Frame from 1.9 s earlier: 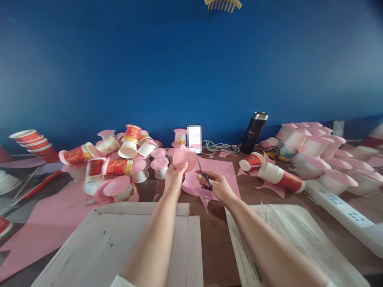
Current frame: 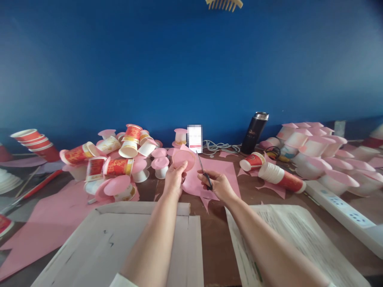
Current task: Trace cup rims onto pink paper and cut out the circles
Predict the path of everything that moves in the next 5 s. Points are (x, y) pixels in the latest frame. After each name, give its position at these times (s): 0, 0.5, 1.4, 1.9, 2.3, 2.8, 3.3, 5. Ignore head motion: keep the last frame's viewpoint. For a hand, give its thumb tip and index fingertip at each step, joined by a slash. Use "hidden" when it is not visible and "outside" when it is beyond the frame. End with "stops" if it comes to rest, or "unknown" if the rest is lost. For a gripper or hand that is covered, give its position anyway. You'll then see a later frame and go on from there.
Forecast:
black-handled scissors: (204, 173) (200, 176) (198, 177) (200, 175) (200, 178) stops
pink paper circle: (184, 159) (168, 156) (170, 158) (173, 159) (181, 160) (183, 169) (184, 170) (102, 162)
left hand: (188, 161)/(184, 163) (175, 158)/(170, 160) (176, 158)/(170, 163) (177, 160)/(173, 164) (184, 162)/(181, 166) (186, 171)/(185, 171) (185, 171)/(184, 173) (103, 163)/(101, 167)
right hand: (199, 175)/(197, 171) (196, 180)/(195, 175) (193, 180)/(194, 177) (195, 179)/(195, 177) (194, 182)/(195, 178) stops

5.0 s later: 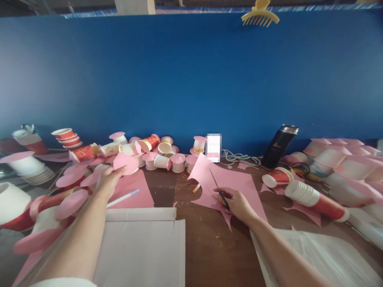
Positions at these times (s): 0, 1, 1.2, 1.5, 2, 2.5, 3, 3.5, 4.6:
black-handled scissors: (219, 191) (232, 183) (232, 182) (231, 183) (228, 183) (228, 183) stops
pink paper circle: (126, 164) (214, 174) (217, 169) (216, 167) (203, 157) (175, 160) (155, 160) (163, 162) (136, 176)
yellow-print cup with pink lid: (199, 143) (199, 143) (199, 143) (199, 143) (194, 144) (187, 152) stops
white cup with pink lid: (178, 163) (178, 163) (178, 163) (178, 163) (170, 172) (145, 174) hidden hidden hidden
left hand: (128, 166)/(125, 169) (211, 170)/(208, 174) (213, 164)/(213, 166) (211, 160)/(211, 160) (200, 157)/(201, 158) (172, 157)/(172, 159) (152, 157)/(153, 157) (159, 159)/(161, 155) (134, 174)/(126, 181)
right hand: (214, 194)/(214, 190) (228, 180)/(226, 188) (228, 180)/(226, 188) (225, 181)/(224, 185) (224, 182)/(221, 185) (223, 182)/(221, 187) (220, 182)/(222, 189) (220, 184)/(220, 187) (220, 186)/(220, 188)

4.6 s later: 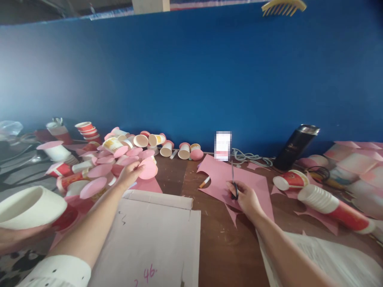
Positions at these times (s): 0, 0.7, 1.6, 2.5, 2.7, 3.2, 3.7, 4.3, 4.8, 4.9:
pink paper circle: (147, 168) (214, 154) (185, 150) (178, 156) (186, 159) (206, 174) (217, 178) stops
left hand: (145, 166)/(138, 172) (210, 151)/(211, 151) (181, 148)/(180, 148) (174, 154)/(175, 155) (180, 158)/(181, 161) (207, 173)/(206, 176) (215, 177)/(213, 182) (216, 177)/(214, 181) (217, 178)/(216, 178) (218, 178)/(216, 179)

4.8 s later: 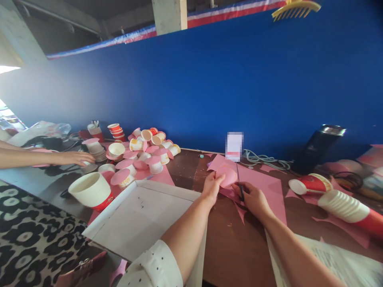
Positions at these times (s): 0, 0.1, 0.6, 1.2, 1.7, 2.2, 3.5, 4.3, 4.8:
pink paper circle: (227, 175) (227, 175) (227, 175) (226, 171) (223, 172) (223, 173) (223, 173) (221, 173) (218, 172)
left hand: (226, 174)/(225, 175) (226, 174)/(225, 176) (228, 174)/(226, 174) (228, 172)/(225, 169) (226, 170)/(223, 168) (226, 170)/(223, 168) (227, 170)/(224, 169) (223, 170)/(221, 170) (222, 169)/(219, 168)
right hand: (235, 187)/(234, 184) (235, 187)/(234, 184) (236, 185)/(234, 184) (241, 181)/(237, 179) (237, 186)/(232, 182) stops

